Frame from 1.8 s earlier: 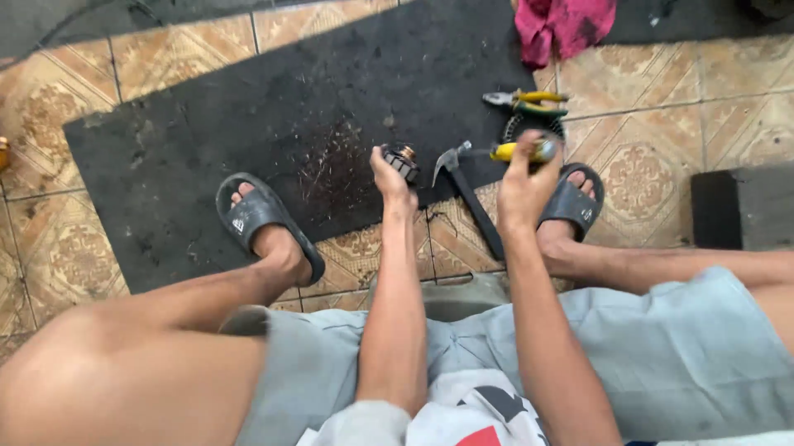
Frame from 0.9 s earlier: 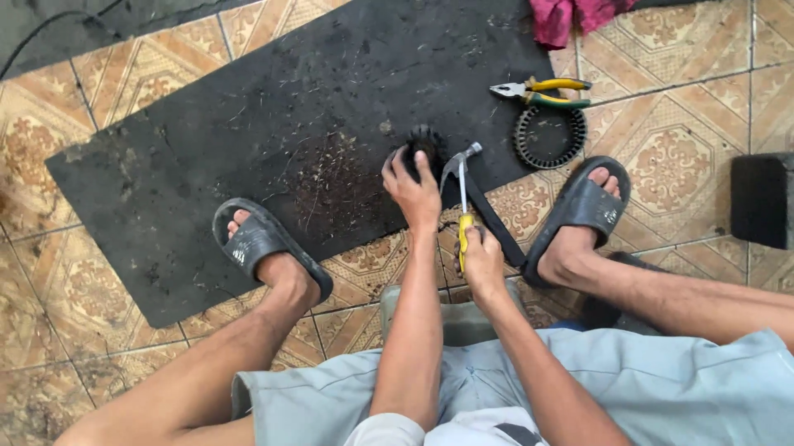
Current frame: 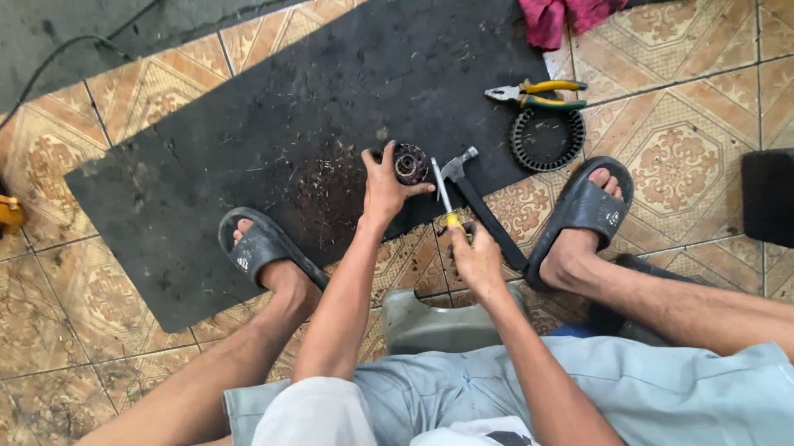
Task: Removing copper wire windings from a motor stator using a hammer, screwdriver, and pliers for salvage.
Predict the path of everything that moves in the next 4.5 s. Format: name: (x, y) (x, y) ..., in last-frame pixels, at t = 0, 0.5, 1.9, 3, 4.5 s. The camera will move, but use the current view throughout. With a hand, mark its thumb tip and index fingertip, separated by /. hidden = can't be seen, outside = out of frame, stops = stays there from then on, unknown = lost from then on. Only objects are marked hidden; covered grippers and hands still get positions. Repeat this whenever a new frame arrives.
round motor core with copper windings: (408, 162) (405, 150) stops
yellow-handled screwdriver: (452, 218) (445, 216) (431, 211) (426, 205) (422, 210)
left hand: (432, 192)/(392, 145) (402, 135)/(402, 134) (392, 131)/(389, 134) (389, 130)/(393, 135) (386, 133)/(396, 139)
right hand: (455, 228)/(455, 238) (452, 223)/(451, 231) (440, 219)/(433, 225) (431, 211)/(432, 214) (432, 217)/(423, 227)

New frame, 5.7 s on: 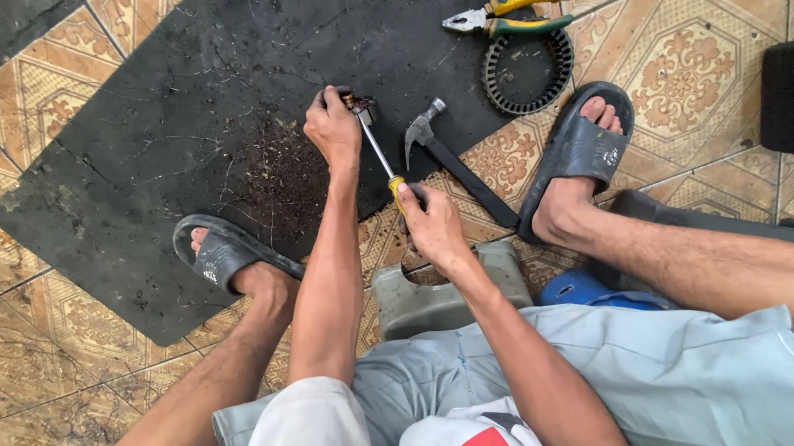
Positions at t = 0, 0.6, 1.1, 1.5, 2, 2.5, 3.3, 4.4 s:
round motor core with copper windings: (355, 108) (358, 107) (355, 116) (359, 118) (365, 171) (380, 190) stops
yellow-handled screwdriver: (395, 181) (397, 177) (398, 184) (437, 175) (448, 180) (428, 180) (503, 223) (476, 205)
claw hammer with black handle: (462, 171) (462, 171) (462, 171) (462, 171) (462, 171) (462, 171) (550, 131) (592, 270)
left hand: (327, 88)/(350, 91) (336, 91)/(350, 92) (339, 100)/(352, 104) (366, 122)/(357, 107) (365, 171)/(357, 153) (439, 205)/(426, 148) (519, 228)/(520, 207) (493, 206)/(492, 189)
right hand: (407, 189)/(399, 201) (407, 182)/(409, 188) (404, 192)/(409, 193) (438, 207)/(456, 189) (453, 198)/(466, 178) (415, 202)/(428, 168) (515, 140)/(524, 137) (564, 279)/(561, 294)

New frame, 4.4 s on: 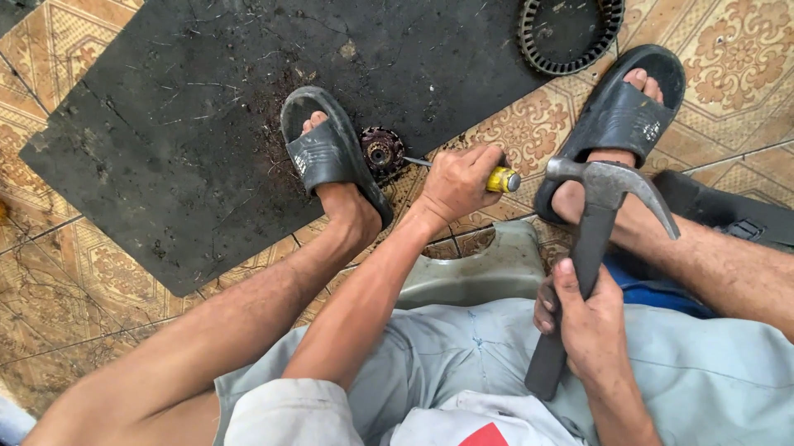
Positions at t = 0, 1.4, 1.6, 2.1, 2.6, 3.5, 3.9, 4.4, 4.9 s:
yellow-handled screwdriver: (478, 175) (472, 172) (475, 162) (503, 174) (480, 166) (476, 165) (472, 168) (479, 155) (487, 175)
claw hammer with black handle: (584, 258) (616, 288) (563, 256) (628, 244) (593, 251) (672, 299) (590, 261) (599, 254) (599, 261)
left hand: (497, 177)/(496, 158) (494, 173)/(493, 152) (496, 168)/(497, 144) (523, 186)/(525, 148) (498, 168)/(497, 141) (497, 167)/(497, 145) (494, 168)/(499, 132) (502, 161)/(503, 134) (509, 182)/(512, 159)
right hand: (562, 263)/(558, 279) (604, 291)/(582, 296) (552, 263)/(542, 280) (628, 250)/(603, 259) (593, 256)/(566, 265) (671, 320)/(626, 307) (578, 279)/(563, 288) (585, 276)/(554, 289) (590, 265)/(566, 278)

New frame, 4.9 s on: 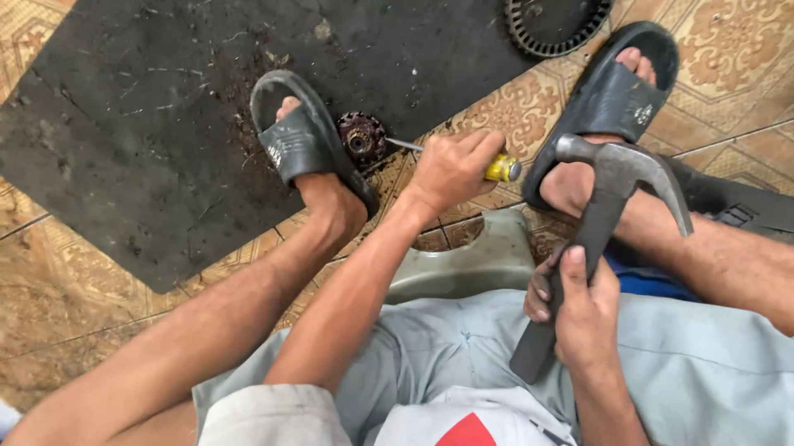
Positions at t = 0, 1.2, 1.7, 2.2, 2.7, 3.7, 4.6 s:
yellow-handled screwdriver: (471, 161) (467, 139) (455, 143) (465, 148) (465, 139) (476, 125) (478, 122)
claw hammer with black handle: (586, 248) (510, 243) (558, 232) (585, 232) (685, 237) (583, 213) (596, 200)
left hand: (495, 167)/(496, 143) (486, 152)/(477, 123) (477, 143)/(471, 127) (484, 150)/(479, 130) (486, 134)/(476, 114) (495, 127)/(483, 103) (498, 121)/(481, 94)
right hand: (578, 251)/(553, 264) (508, 266)/(503, 278) (545, 236)/(533, 262) (576, 239)/(554, 252) (671, 244)/(632, 254) (581, 206)/(568, 228) (594, 178)/(588, 193)

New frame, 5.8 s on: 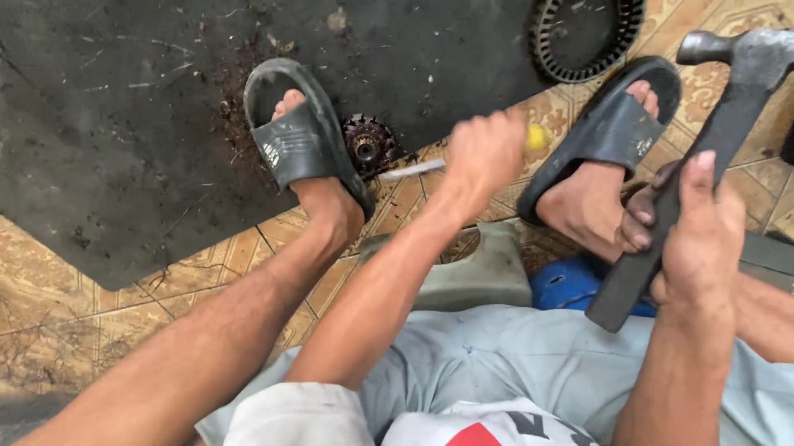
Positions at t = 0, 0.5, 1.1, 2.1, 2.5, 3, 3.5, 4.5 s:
round motor core with copper windings: (368, 144) (368, 144) (368, 144) (444, 124) (559, 107) hidden hidden hidden
yellow-handled screwdriver: (471, 154) (489, 153) (482, 141) (541, 4) (544, 27) outside hidden hidden
claw hammer with black handle: (689, 180) (685, 177) (682, 170) (739, 178) outside stops
left hand: (504, 143)/(502, 138) (518, 156)/(521, 127) (518, 141)/(520, 108) (405, 157)/(429, 89) (553, 83)/(463, 28) outside unknown
right hand: (705, 158)/(665, 184) (679, 161)/(642, 189) (669, 159)/(639, 188) (528, 121)/(557, 105) (541, 43)/(554, 64) outside unknown

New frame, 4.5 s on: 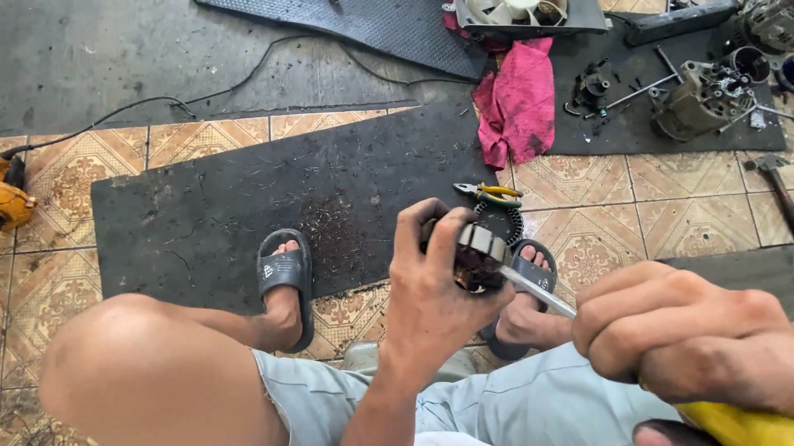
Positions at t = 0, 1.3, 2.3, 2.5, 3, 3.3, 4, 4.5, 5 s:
round motor core with copper windings: (474, 254) (454, 243) (443, 225) (416, 217) (370, 232) (373, 223) (454, 232) (465, 278) (475, 219)
yellow-handled screwdriver: (645, 359) (595, 351) (682, 379) (620, 184) (569, 234) (589, 251) stops
pliers with yellow and green handles: (489, 193) (489, 193) (489, 193) (489, 193) (489, 193) (511, 195) (607, 165) (682, 302) (553, 328)
left hand: (504, 277)/(471, 211) (475, 269)/(462, 204) (488, 252)/(438, 191) (377, 196)/(411, 206) (338, 218)/(356, 217) (339, 220)/(356, 205) (406, 245)/(419, 215) (435, 298)/(448, 236) (433, 225)/(435, 193)
right hand: (619, 424)/(672, 406) (624, 403)/(626, 408) (649, 341)/(638, 367) (621, 202)/(652, 184) (564, 252)/(578, 253) (527, 221)/(539, 211) (588, 167)/(584, 163) (656, 289)/(626, 267) (557, 336)/(533, 315)

